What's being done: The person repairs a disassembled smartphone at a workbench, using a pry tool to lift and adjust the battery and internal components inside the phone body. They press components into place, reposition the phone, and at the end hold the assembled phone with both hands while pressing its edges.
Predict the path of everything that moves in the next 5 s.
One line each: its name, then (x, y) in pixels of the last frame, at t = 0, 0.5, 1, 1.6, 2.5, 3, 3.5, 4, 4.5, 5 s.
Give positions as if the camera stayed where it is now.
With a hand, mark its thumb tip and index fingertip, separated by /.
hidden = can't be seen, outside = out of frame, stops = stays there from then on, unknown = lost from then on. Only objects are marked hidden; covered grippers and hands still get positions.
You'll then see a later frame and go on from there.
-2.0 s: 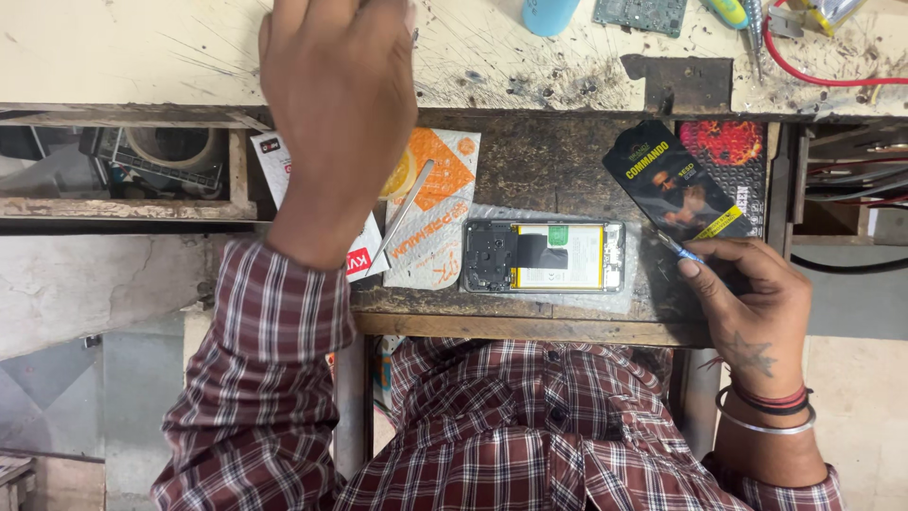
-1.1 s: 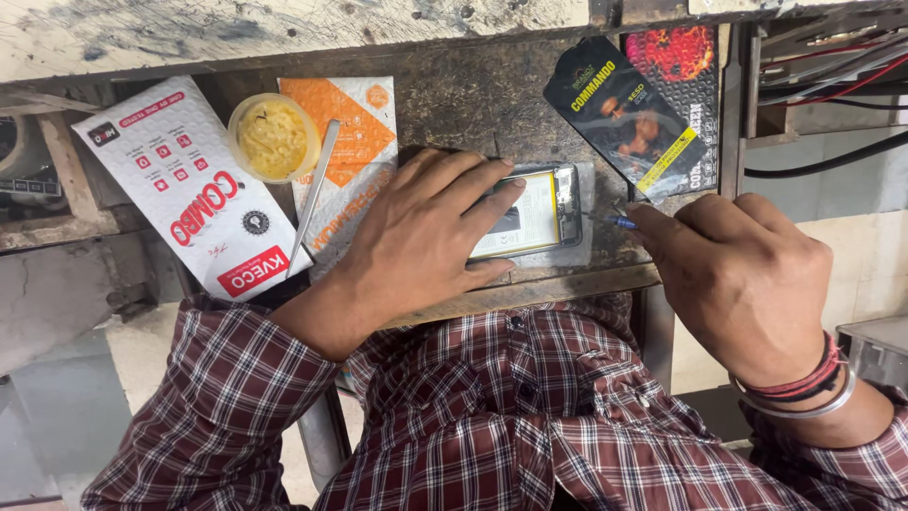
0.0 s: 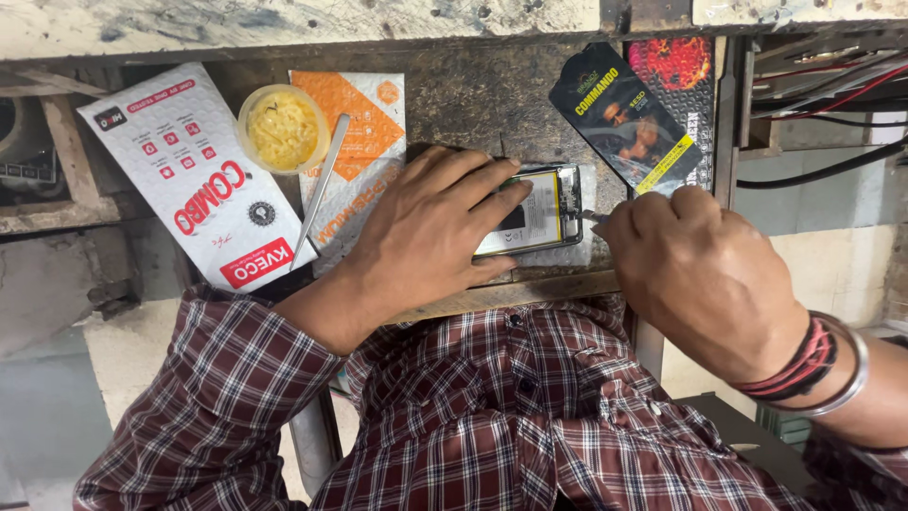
blue precision screwdriver tool: (604, 219) (598, 212) (593, 216) (597, 215) (614, 219) (586, 220) (620, 195) (621, 194) (616, 224) (616, 229)
left hand: (508, 270)/(516, 184) (512, 263)/(519, 184) (512, 265)/(516, 185) (511, 265)/(519, 185) (522, 262)/(526, 190) (512, 222)/(514, 206) unknown
right hand: (648, 231)/(660, 238) (643, 241)/(638, 232) (643, 234)/(643, 228) (655, 239)/(649, 227) (650, 236)/(626, 215) (586, 229)/(584, 208) (616, 201)/(623, 183) (615, 201)/(626, 181) (642, 237)/(628, 214) (640, 241)/(626, 219)

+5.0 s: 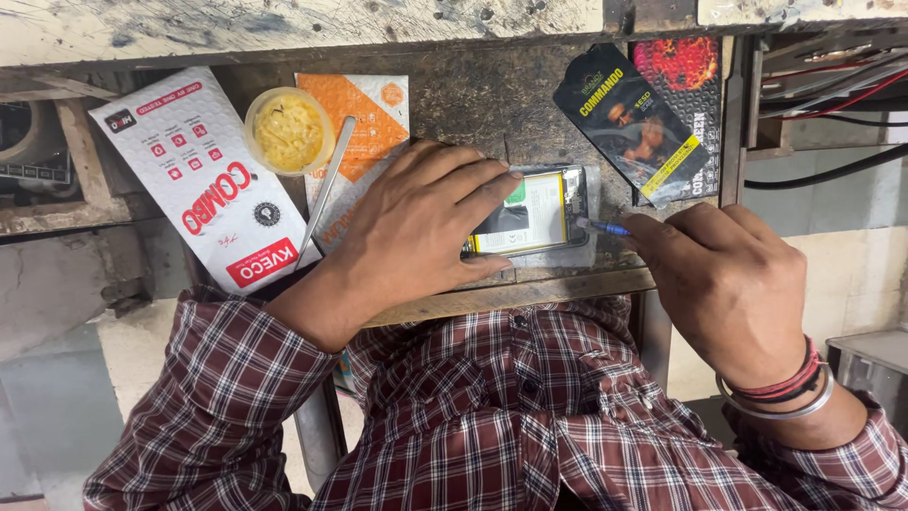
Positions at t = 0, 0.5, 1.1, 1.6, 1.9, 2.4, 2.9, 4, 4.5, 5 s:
blue precision screwdriver tool: (621, 230) (614, 228) (594, 223) (579, 219) (576, 220) (578, 217) (580, 220) (640, 170) (645, 166) (649, 168)
left hand: (505, 269)/(508, 176) (506, 268)/(510, 174) (504, 268)/(508, 175) (509, 262)/(511, 171) (509, 263)/(509, 171) (509, 262)/(512, 171) (510, 266)/(513, 171) outside/(311, 30) outside unknown
right hand: (645, 243)/(631, 220) (641, 241)/(629, 219) (631, 243)/(639, 245) (646, 241)/(643, 234) (652, 234)/(626, 220) (654, 239)/(637, 220) (665, 249)/(616, 219) (638, 170)/(649, 163) stops

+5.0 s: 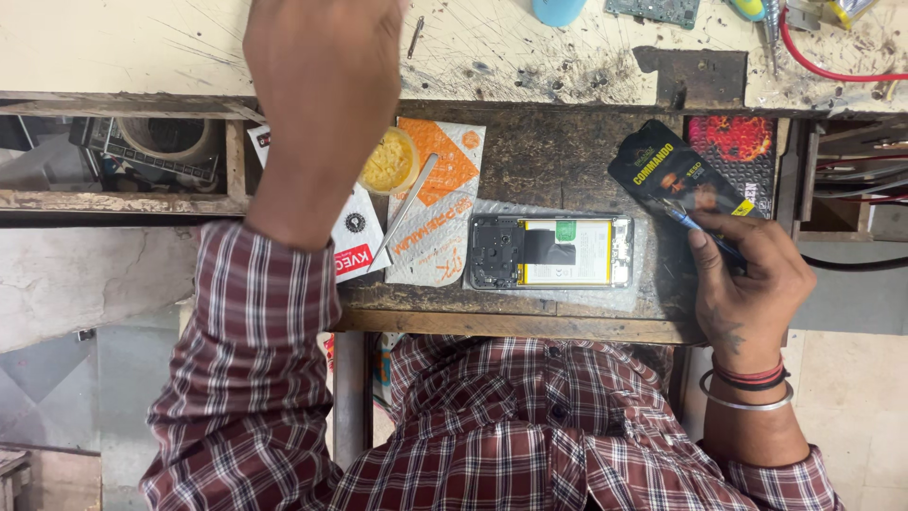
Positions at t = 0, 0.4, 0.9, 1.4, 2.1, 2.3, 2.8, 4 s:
blue precision screwdriver tool: (692, 226) (698, 198) (670, 170) stops
right hand: (695, 233)/(706, 224) (696, 212)/(704, 196) (675, 259)/(647, 240) (682, 248)/(605, 232) (648, 250)/(593, 235) (651, 258)/(588, 238) stops

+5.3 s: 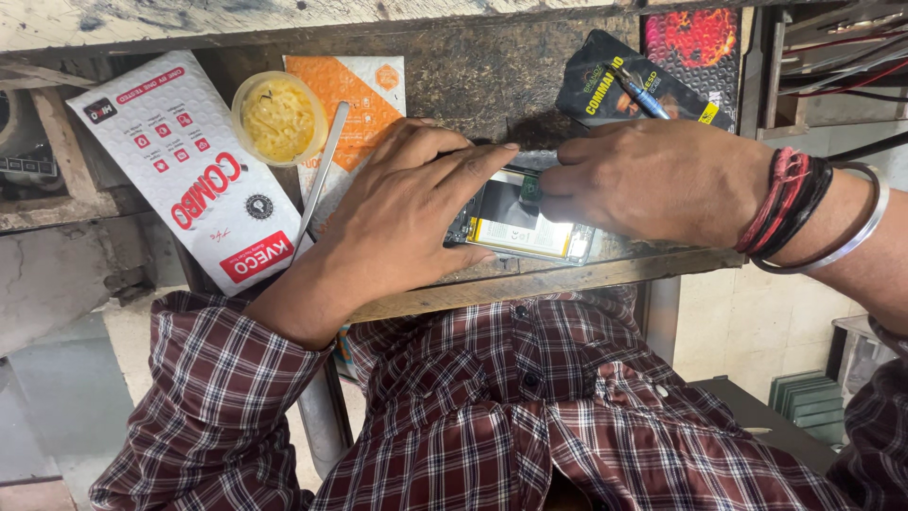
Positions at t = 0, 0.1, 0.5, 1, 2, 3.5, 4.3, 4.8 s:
right hand: (602, 207)/(555, 193) (604, 204)/(558, 194) (609, 206)/(561, 200) (609, 208)/(551, 200) (610, 223)/(543, 211) (610, 228)/(547, 215) (592, 231)/(541, 221) (623, 232)/(540, 213)

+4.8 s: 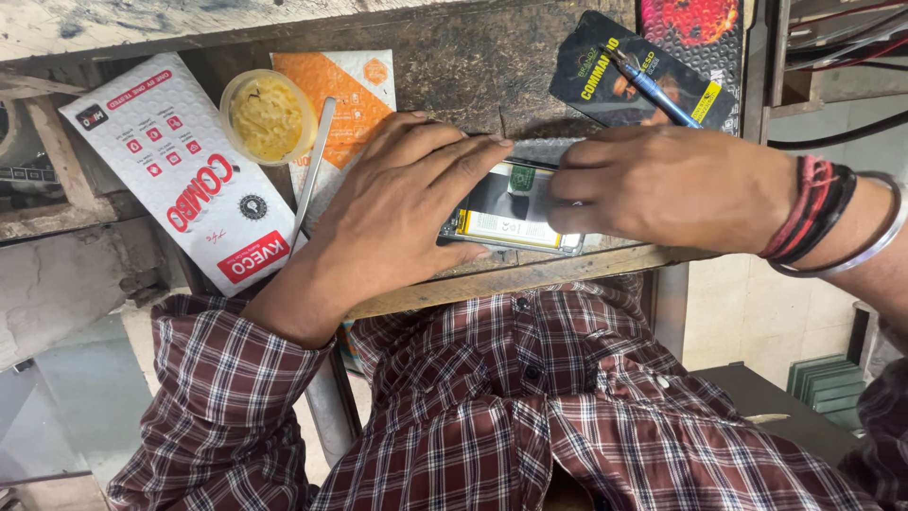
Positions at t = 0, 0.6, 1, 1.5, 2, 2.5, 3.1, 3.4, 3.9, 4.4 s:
opened smartphone: (502, 203) (516, 212) (521, 209) (527, 211) (503, 211) (489, 221) (501, 206) (522, 202) (531, 198) (540, 210)
left hand: (482, 255)/(501, 141) (485, 264)/(509, 164) (481, 267)/(505, 167) (490, 259)/(504, 171) (480, 224)/(477, 135) (477, 206)/(467, 138) (475, 186)/(488, 168) (488, 187)/(500, 174) (493, 196)/(503, 180) (498, 217)/(512, 181)
right hand: (626, 220)/(540, 203) (622, 202)/(639, 156) (602, 244)/(605, 191) (605, 246)/(608, 196) (555, 279)/(569, 227) (525, 270)/(539, 238) (563, 235)/(571, 233) (605, 199)/(622, 196) (608, 198)/(643, 192) (610, 216)/(635, 199)

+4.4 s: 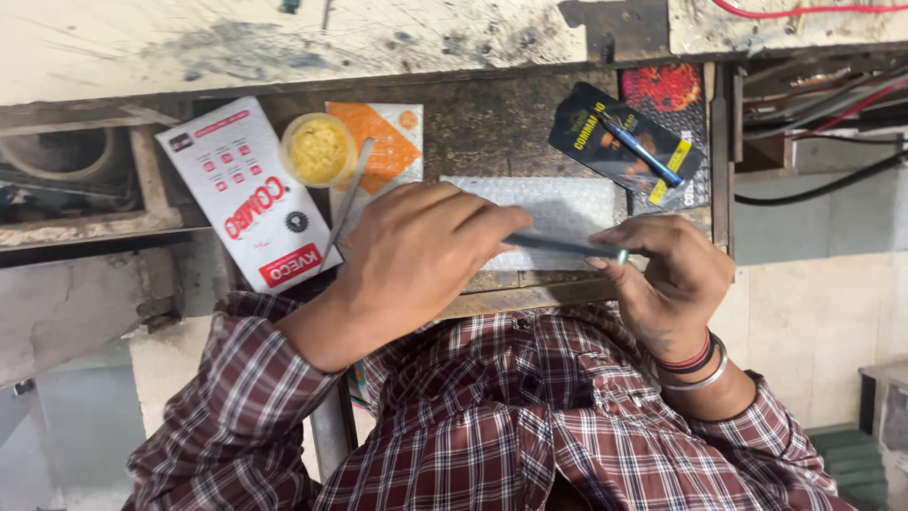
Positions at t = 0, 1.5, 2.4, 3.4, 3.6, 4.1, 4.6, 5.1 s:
opened smartphone: (539, 243) (528, 228) (523, 226) (538, 222) (541, 222) (537, 224) (536, 222) (546, 220)
blue precision screwdriver tool: (641, 150) (654, 251) (636, 265) (628, 248) (633, 251) (652, 260) (630, 250) (633, 250)
left hand: (502, 246)/(515, 215) (511, 287)/(530, 183) (505, 287)/(516, 184) (531, 282)/(540, 172) (534, 284)/(543, 171) (516, 285)/(531, 171) (512, 283)/(529, 172) (521, 278)/(535, 172)
right hand: (600, 252)/(622, 237) (674, 265)/(662, 240) (653, 292)/(644, 262) (654, 263)/(649, 243) (657, 267)/(654, 245) (668, 274)/(675, 254) (678, 279)/(647, 249) (682, 295)/(662, 266)

